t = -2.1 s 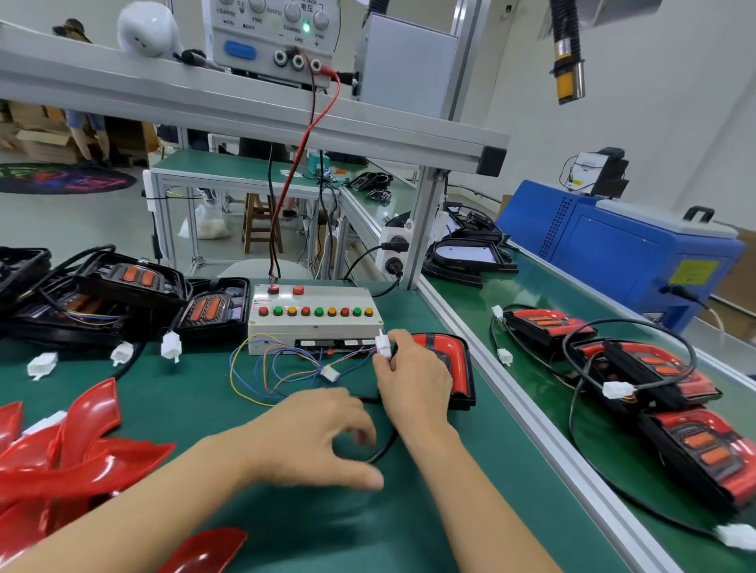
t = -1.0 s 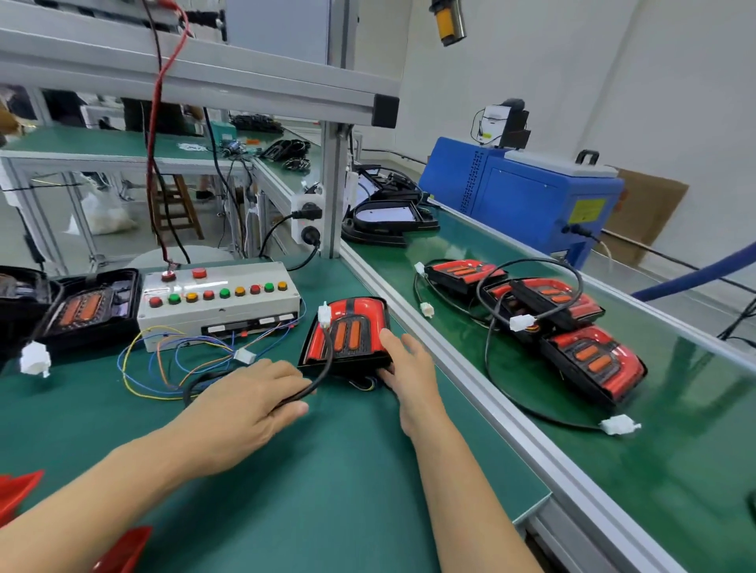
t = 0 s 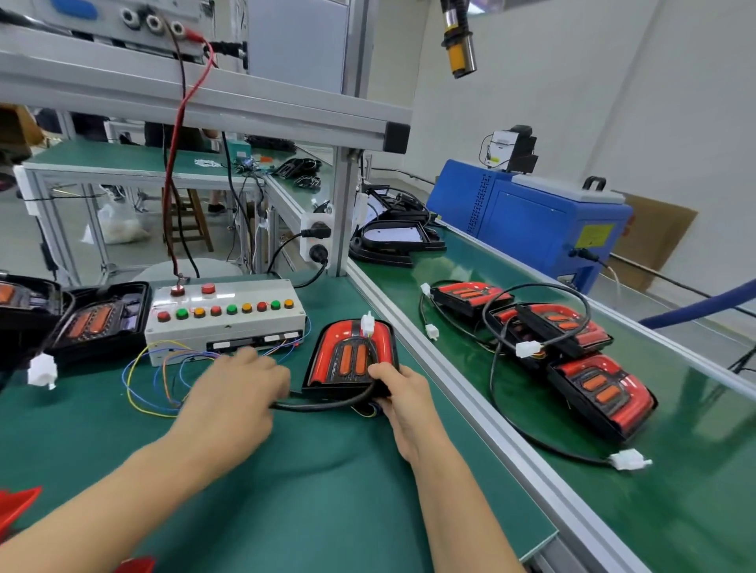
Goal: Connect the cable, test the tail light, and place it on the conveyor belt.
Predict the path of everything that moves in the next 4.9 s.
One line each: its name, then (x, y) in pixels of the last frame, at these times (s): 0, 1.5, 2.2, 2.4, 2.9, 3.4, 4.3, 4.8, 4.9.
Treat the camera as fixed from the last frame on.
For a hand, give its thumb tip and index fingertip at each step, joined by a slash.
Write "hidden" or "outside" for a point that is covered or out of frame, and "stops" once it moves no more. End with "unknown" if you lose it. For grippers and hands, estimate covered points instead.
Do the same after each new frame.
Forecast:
red tail light with black cable: (352, 357) (543, 335) (639, 362) (637, 367) (641, 370) (652, 366) (666, 376) stops
left hand: (260, 390)/(287, 379) (510, 352)/(493, 318) (579, 385)/(546, 337) (552, 363)/(545, 281) (557, 390)/(613, 334) (543, 405)/(582, 353) (470, 399)/(465, 354) (416, 393)/(411, 344) (394, 395)/(387, 345)
right hand: (366, 371)/(364, 369) (543, 351)/(598, 328) (649, 380)/(653, 369) (649, 383)/(655, 379) (664, 377)/(697, 372) (641, 345)/(615, 369) (574, 296)/(603, 276) (459, 332)/(462, 307) (431, 341)/(431, 317)

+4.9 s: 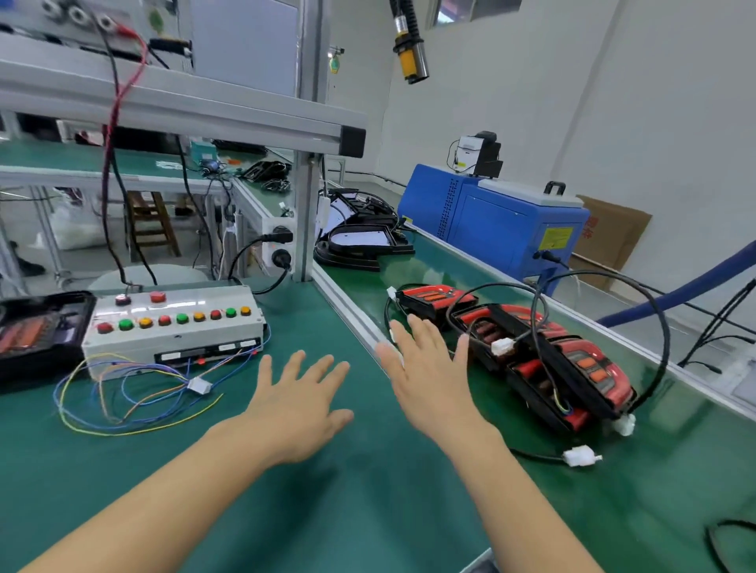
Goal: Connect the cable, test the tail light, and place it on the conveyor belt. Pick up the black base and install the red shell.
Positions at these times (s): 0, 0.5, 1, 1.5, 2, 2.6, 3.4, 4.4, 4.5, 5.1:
black tail light base with cable: hidden outside outside outside outside outside (42, 374) (210, 410) stops
left hand: (351, 402)/(345, 351) (196, 426)/(186, 360) (98, 431)/(90, 362) outside outside outside (16, 438)/(42, 450) (62, 509)/(97, 462) (60, 511)/(93, 462) outside/(90, 569)
right hand: (387, 346)/(389, 321) (197, 396)/(206, 347) (127, 437)/(143, 390) (135, 442)/(149, 395) (136, 441)/(149, 398) (137, 443)/(149, 408) (113, 383)/(82, 391) (250, 408)/(235, 397) (252, 406)/(238, 395) (254, 398)/(276, 361)

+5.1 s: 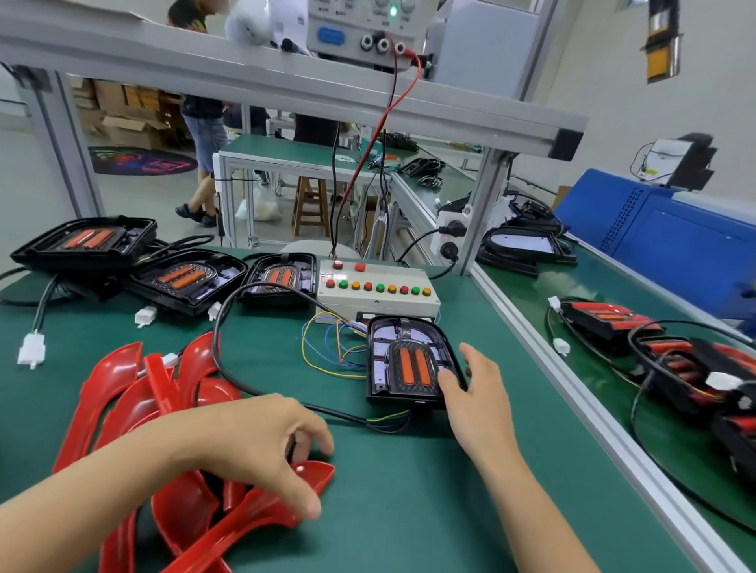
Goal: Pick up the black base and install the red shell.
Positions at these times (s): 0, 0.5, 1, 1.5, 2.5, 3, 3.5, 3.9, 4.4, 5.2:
black tail light base with cable: (411, 364) (409, 362) (426, 360) (411, 364) (409, 377) (414, 383) (411, 384) (406, 384) (400, 382) (400, 381)
curved red plastic shell: (254, 514) (274, 408) (370, 323) (457, 319) (443, 339) (447, 348) (443, 351) (436, 352) (423, 362) (411, 364)
left hand: (322, 513)/(338, 453) (329, 403)/(354, 362) (378, 295)/(385, 271) (388, 318)/(383, 317) (417, 307)/(406, 321) (413, 315)/(408, 323) (407, 317)/(401, 325) (409, 312)/(398, 325) (343, 308)/(348, 300) (17, 367)/(28, 358)
right hand: (444, 367)/(460, 340) (429, 361)/(440, 330) (355, 349)/(358, 323) (446, 348)/(444, 349) (434, 377)/(441, 343) (435, 389)/(426, 382) (431, 384)/(422, 381) (418, 348)/(414, 330) (411, 357)/(401, 358) (407, 357)/(401, 361)

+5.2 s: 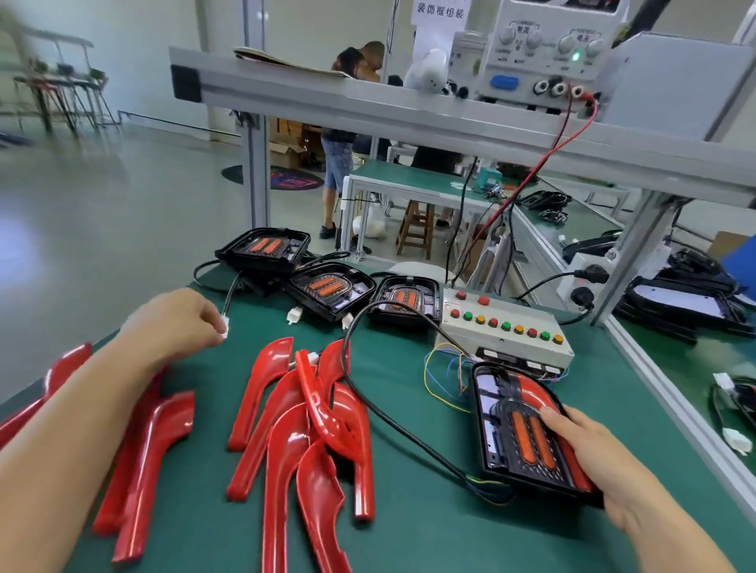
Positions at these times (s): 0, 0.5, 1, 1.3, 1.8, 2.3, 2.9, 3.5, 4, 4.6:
black tail light base with cable: (529, 432) (529, 432) (528, 433) (525, 432) (508, 428) stops
curved red plastic shell: (555, 419) (554, 419) (554, 419) (550, 417) (521, 390) (543, 413) stops
bunch of red plastic shells: (124, 437) (121, 431) (186, 423) (222, 413) (221, 416) (212, 406) (233, 384) (245, 393) (239, 389) (242, 394)
bunch of red plastic shells: (310, 431) (310, 431) (310, 431) (310, 431) (310, 431) (294, 442) (331, 428) (330, 443) (309, 427) (312, 420)
left hand: (217, 340)/(227, 335) (191, 372)/(146, 353) (211, 355)/(218, 337) (251, 350)/(258, 338) (260, 353)/(272, 325) (225, 334)/(239, 306) (237, 366)/(231, 322) (298, 382)/(270, 327) (284, 379)/(269, 332) (250, 340)/(241, 321)
right hand: (538, 408)/(528, 410) (537, 407)/(529, 410) (537, 406)/(529, 408) (534, 406)/(526, 410) (512, 386)/(538, 360) (226, 431)/(232, 363) (205, 468)/(222, 395) (296, 570)/(329, 473) (249, 505)/(285, 409) (283, 461)/(299, 395)

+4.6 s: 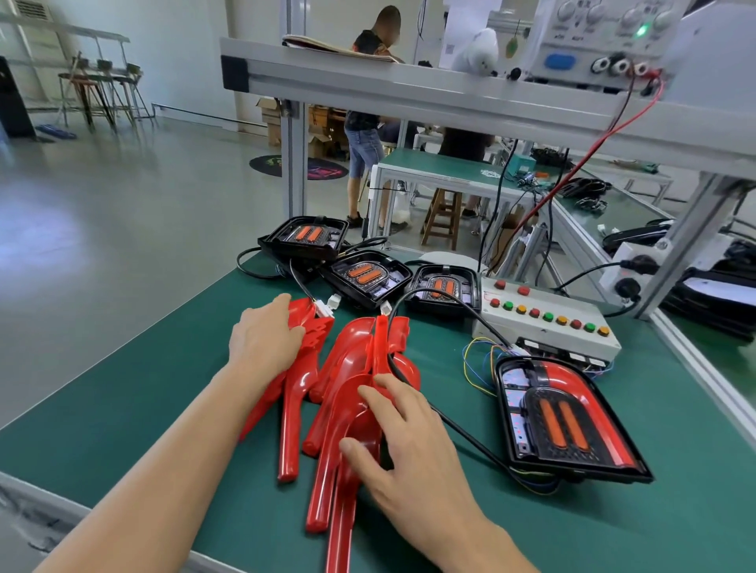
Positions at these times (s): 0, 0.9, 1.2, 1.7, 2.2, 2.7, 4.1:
black tail light base with cable: (563, 419) (563, 419) (563, 419) (563, 419) (558, 417) (608, 416) (591, 367)
curved red plastic shell: (593, 406) (593, 406) (593, 406) (593, 406) (606, 402) (620, 398) (597, 335)
curved red plastic shell: (295, 325) (386, 317) (440, 331) (557, 352) (581, 363) (553, 387) (525, 363)
left hand: (295, 325)/(286, 306) (393, 300)/(371, 267) (452, 328)/(424, 292) (530, 317)/(531, 319) (517, 370)/(519, 368) (538, 317)/(553, 335) (511, 297)/(491, 289)
right hand: (337, 439)/(348, 377) (352, 377)/(382, 317) (412, 384)/(426, 338) (546, 378)/(551, 353) (583, 399)/(581, 359) (568, 428)/(573, 378) (593, 418)/(551, 418)

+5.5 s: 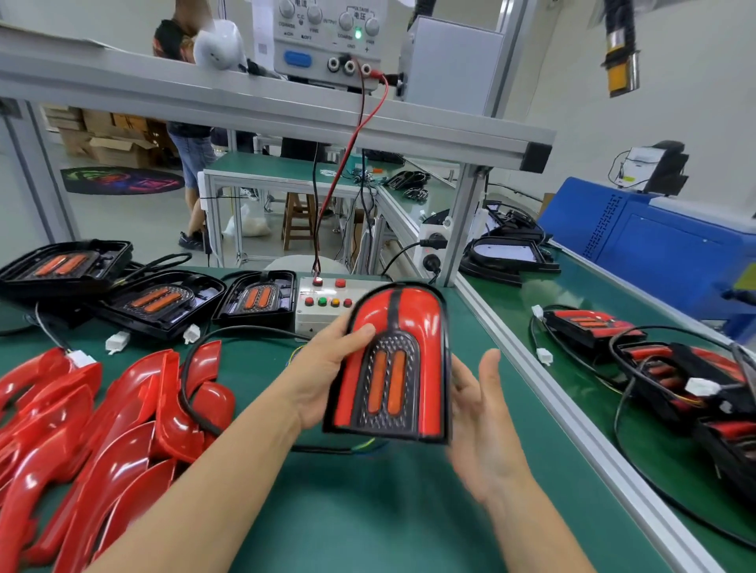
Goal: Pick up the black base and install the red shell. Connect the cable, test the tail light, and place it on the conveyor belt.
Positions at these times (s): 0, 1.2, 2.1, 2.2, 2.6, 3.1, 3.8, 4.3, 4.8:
black tail light base with cable: (392, 364) (565, 322) (526, 335) (509, 346) (496, 351) (503, 347) (505, 351) (496, 351) (495, 351)
curved red plastic shell: (430, 352) (589, 331) (549, 336) (529, 348) (517, 351) stops
curved red plastic shell: (358, 352) (531, 305) (490, 324) (475, 338) (465, 343) (472, 339) stops
left hand: (382, 332)/(392, 317) (316, 308)/(323, 289) (345, 316)/(354, 293) (350, 318)/(362, 297) (376, 329)/(399, 316) (381, 333)/(399, 320) (332, 372)/(345, 364) (362, 359)/(368, 331) (368, 358)/(376, 345)
right hand: (486, 347)/(423, 347) (631, 318)/(557, 295) (550, 312)/(516, 320) (528, 328)/(506, 338) (526, 331)/(514, 352) (465, 351)/(456, 345) (434, 363)/(430, 346) (395, 388)/(382, 357) (397, 376)/(389, 362)

